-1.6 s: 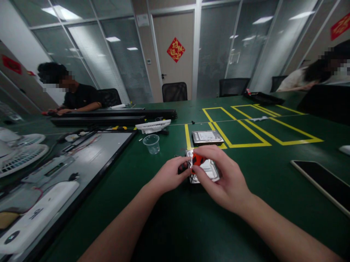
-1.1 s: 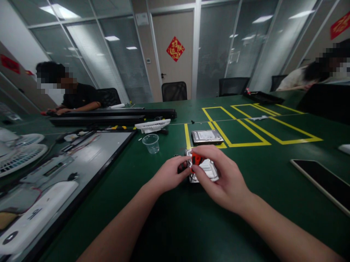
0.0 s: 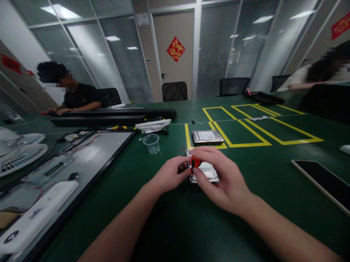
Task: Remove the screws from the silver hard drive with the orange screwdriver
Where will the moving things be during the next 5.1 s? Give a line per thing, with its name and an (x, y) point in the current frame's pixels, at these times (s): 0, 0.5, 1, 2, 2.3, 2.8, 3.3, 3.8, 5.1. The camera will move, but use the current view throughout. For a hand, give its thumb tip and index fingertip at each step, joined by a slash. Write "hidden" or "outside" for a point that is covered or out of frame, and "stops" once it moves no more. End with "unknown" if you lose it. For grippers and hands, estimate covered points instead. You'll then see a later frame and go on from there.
right hand: (196, 171)/(189, 154) (197, 171)/(191, 151) (199, 171)/(194, 149) (199, 170)/(193, 153) (194, 172)/(192, 155) (195, 171)/(194, 151) (197, 170)/(192, 153) (199, 168)/(195, 148) (195, 167)/(193, 151)

